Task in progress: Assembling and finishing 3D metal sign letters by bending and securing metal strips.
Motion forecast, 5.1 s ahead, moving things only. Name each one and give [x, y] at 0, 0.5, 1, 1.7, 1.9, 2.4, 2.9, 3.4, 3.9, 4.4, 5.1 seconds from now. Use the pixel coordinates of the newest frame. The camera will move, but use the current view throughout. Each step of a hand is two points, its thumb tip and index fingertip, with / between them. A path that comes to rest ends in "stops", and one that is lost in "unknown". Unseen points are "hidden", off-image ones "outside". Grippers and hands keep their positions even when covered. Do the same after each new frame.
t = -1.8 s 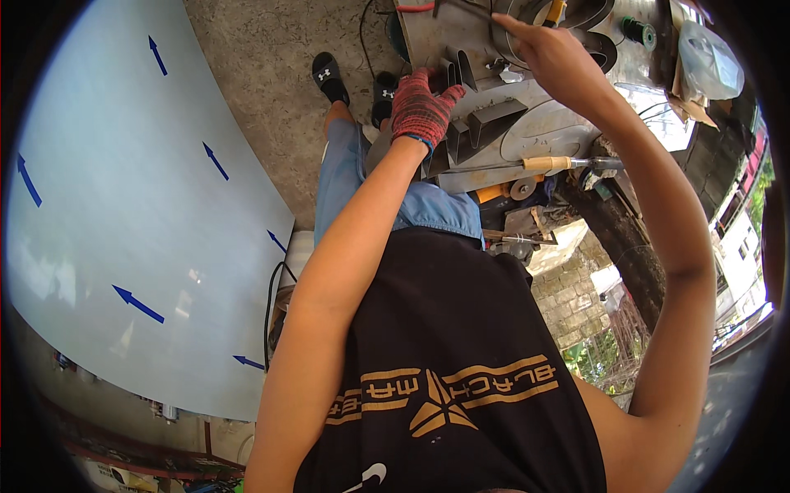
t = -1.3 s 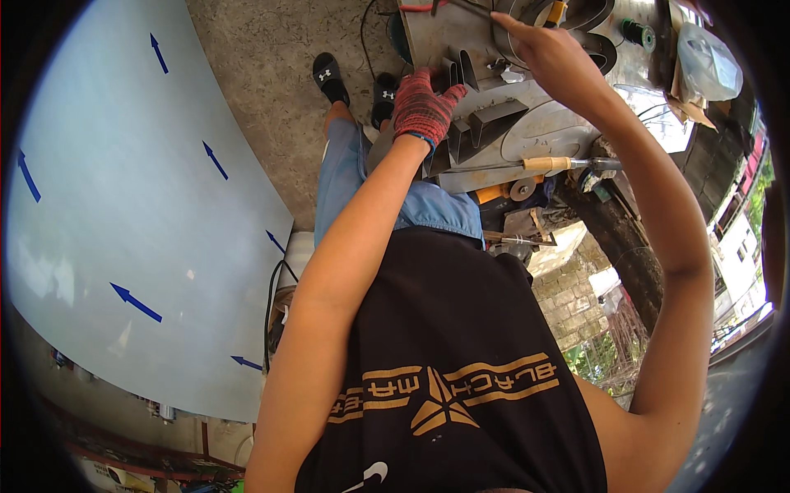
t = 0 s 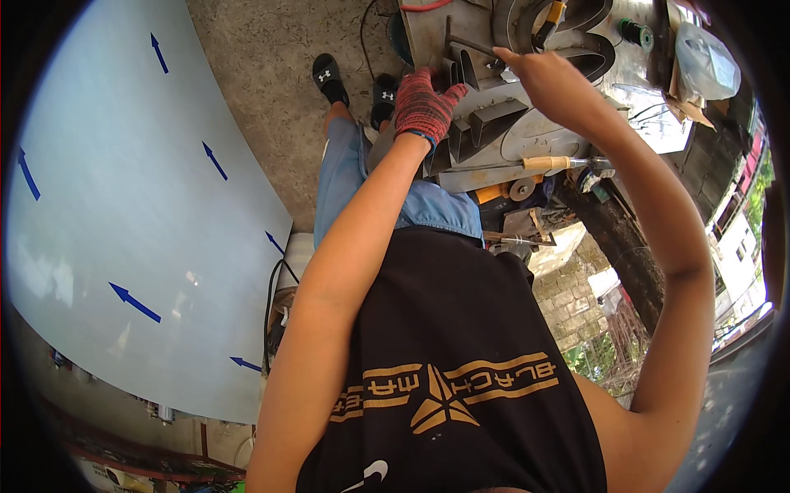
T-shaped metal hammer: [480, 48] [482, 51] [478, 50] [479, 49] [477, 25] [479, 47] [478, 51] [479, 50] [478, 50] [475, 50] [550, 100]
right hand: [533, 68]/[500, 35] [532, 68]/[502, 36] [524, 71]/[496, 45] [531, 65]/[499, 35] [523, 69]/[495, 45] [528, 69]/[496, 39] [531, 68]/[494, 35] [530, 75]/[496, 47] [527, 72]/[495, 37] [524, 69]/[492, 36] [554, 111]/[552, 85]

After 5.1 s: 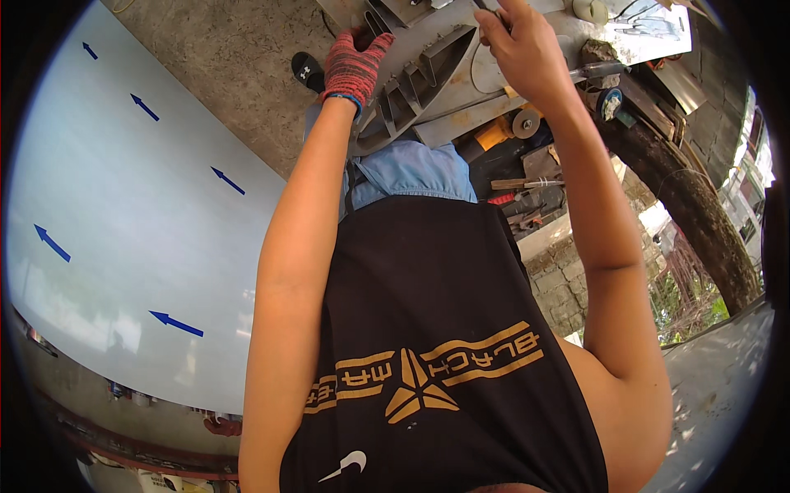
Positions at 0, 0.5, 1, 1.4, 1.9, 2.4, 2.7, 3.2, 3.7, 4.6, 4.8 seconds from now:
T-shaped metal hammer: [483, 6] [497, 59] [491, 54] [491, 52] [485, 75] stops
red-handled pliers: hidden hidden hidden hidden hidden hidden hidden hidden outside [424, 165] [427, 159]
left hand: [394, 37]/[367, 31] [385, 37]/[355, 14] [329, 26]/[324, 18] [336, 27]/[337, 24] [381, 20]/[364, 23] [386, 20]/[361, 27] [386, 22]/[355, 29] [338, 35]/[334, 22] outside [321, 149]/[325, 138] [317, 149]/[321, 138]
right hand: [487, 15]/outside [494, 94]/[498, 84] [481, 83]/[489, 76] [473, 89]/[481, 75] [401, 68]/[401, 49] [400, 67]/[396, 47] [400, 63]/[400, 47] [456, 90]/[453, 76] [457, 152]/[459, 141] [330, 118]/[345, 92] [335, 120]/[362, 90]

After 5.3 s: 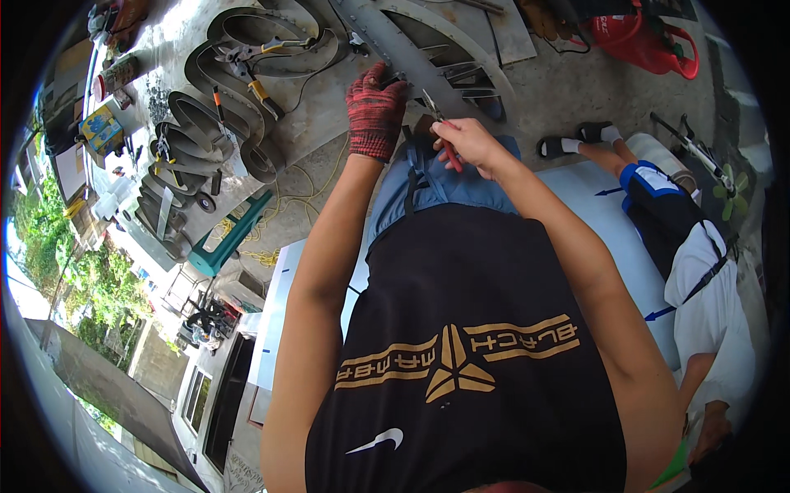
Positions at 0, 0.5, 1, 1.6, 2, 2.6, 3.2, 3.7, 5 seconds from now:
red-handled pliers: [442, 126] [433, 111] [436, 96] [438, 97] [438, 94] [442, 126] [431, 109] [439, 94] [434, 120]
right hand: [434, 124]/[431, 134] [427, 104]/[426, 121] [432, 97]/[437, 116] [437, 99]/[445, 115] [436, 95]/[444, 114] [439, 116]/[442, 139] [426, 99]/[432, 121] [433, 88]/[442, 108] [430, 115]/[432, 138]

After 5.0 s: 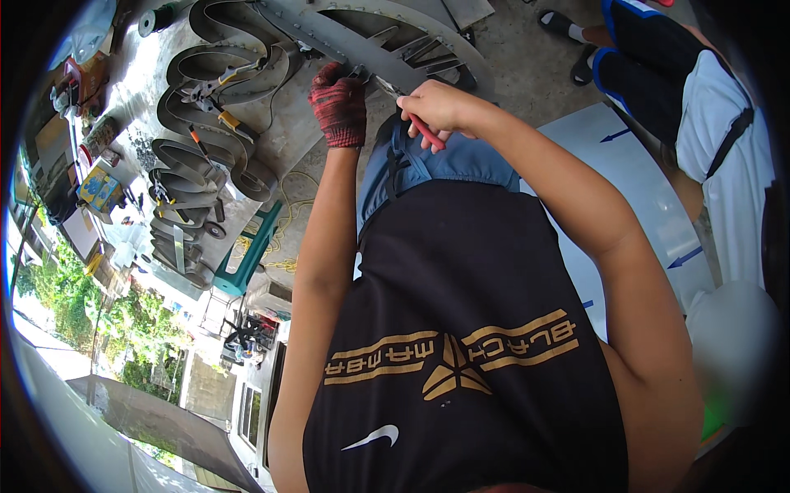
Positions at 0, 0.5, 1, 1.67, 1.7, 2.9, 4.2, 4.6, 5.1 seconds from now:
red-handled pliers: [405, 104] [393, 94] [393, 86] [385, 80] [383, 77] [386, 77] [351, 144] [287, 111] [302, 127]
left hand: [359, 86]/[355, 79] [371, 79]/[366, 72] [374, 73]/[371, 68] [376, 72]/[375, 65] [376, 72]/[376, 65] [380, 71]/[377, 64] [343, 123]/[343, 127] [290, 99]/[269, 122] [361, 83]/[370, 81]
right hand: [398, 100]/[408, 122] [393, 85]/[415, 103] [394, 74]/[421, 92] [395, 64]/[414, 80] [394, 63]/[413, 78] [395, 62]/[418, 81] [433, 175]/[418, 136] [469, 102]/[463, 87] [404, 74]/[385, 59]

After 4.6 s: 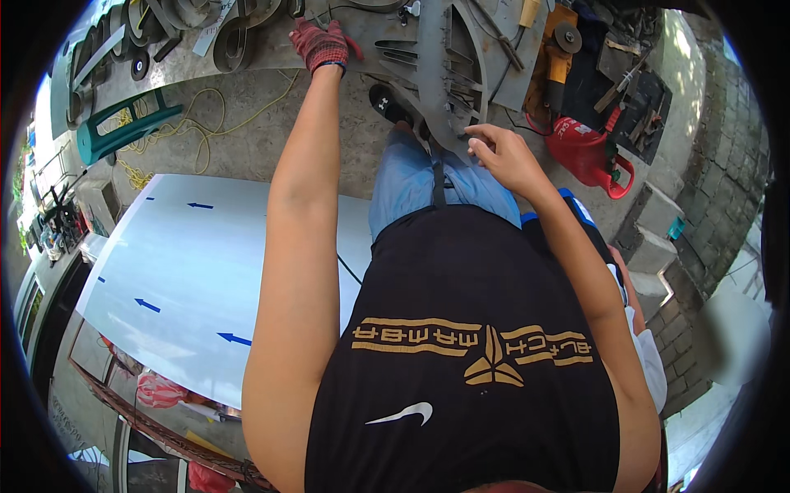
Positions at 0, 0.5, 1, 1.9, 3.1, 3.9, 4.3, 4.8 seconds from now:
left hand: [334, 23]/[298, 21] [394, 66]/[394, 72] [404, 59]/[400, 69] [399, 63]/[393, 69] [398, 55]/[391, 76] [395, 62]/[390, 69] stops
right hand: [472, 142]/[469, 132] [440, 89]/[432, 70] [438, 86]/[422, 68] [486, 81]/[470, 73] [428, 77]/[412, 66] [457, 62]/[439, 48] [534, 18]/[528, 14] outside

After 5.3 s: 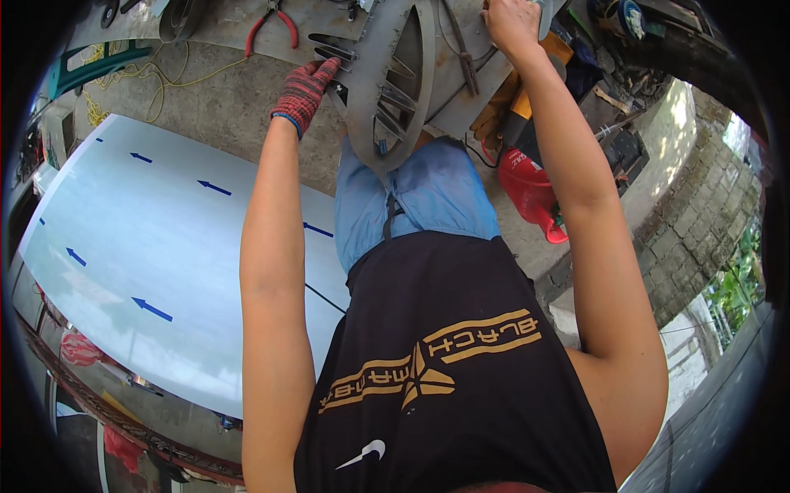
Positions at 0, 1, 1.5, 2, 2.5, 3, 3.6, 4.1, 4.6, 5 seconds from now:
right hand: [487, 11]/[495, 10] [367, 64]/[367, 61] [416, 24]/[417, 20] [507, 11]/[508, 12] outside/[511, 1] [502, 1]/[502, 4] [491, 2]/[490, 1] [387, 57]/[381, 54] [368, 58]/[369, 58] [366, 57]/[373, 52]

